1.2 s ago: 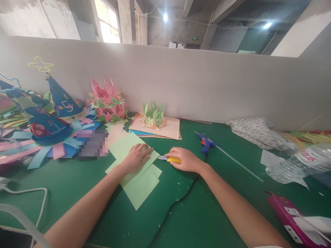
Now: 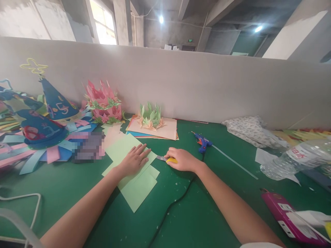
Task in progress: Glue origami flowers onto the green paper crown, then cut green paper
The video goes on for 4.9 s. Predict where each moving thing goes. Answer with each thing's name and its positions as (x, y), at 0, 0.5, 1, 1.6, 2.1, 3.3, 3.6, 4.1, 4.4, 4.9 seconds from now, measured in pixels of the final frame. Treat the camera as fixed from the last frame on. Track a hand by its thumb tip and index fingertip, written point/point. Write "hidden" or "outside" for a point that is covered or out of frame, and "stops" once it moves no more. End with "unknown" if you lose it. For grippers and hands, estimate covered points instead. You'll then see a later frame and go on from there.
yellow utility knife: (169, 160) (170, 157) (170, 159) (171, 159) (171, 158) (171, 158) (171, 158) (168, 157) (166, 155) (160, 151)
folded light green paper sheet: (130, 156) (130, 157) (134, 161) (135, 163) (135, 163) (138, 170) stops
left hand: (149, 159)/(152, 149) (148, 158)/(150, 149) (148, 155)/(149, 149) (149, 155)/(149, 149) (149, 155)/(148, 146) (148, 156)/(145, 147) (148, 156)/(145, 147) (149, 156)/(142, 144) stops
right hand: (169, 162)/(166, 160) (171, 159)/(165, 155) (169, 159)/(164, 156) (170, 160)/(165, 157) (171, 159)/(166, 157) (170, 159)/(166, 157) (170, 159)/(166, 156) (168, 157)/(163, 156) (165, 155)/(161, 154) (159, 152)/(156, 151)

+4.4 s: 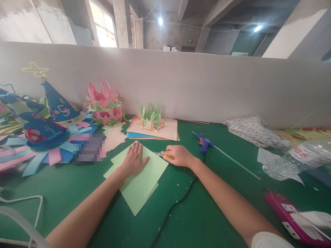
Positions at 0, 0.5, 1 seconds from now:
yellow utility knife: (167, 156) (161, 152) (154, 149)
right hand: (166, 156)/(162, 155) (160, 153)/(157, 152) (153, 149)/(151, 148)

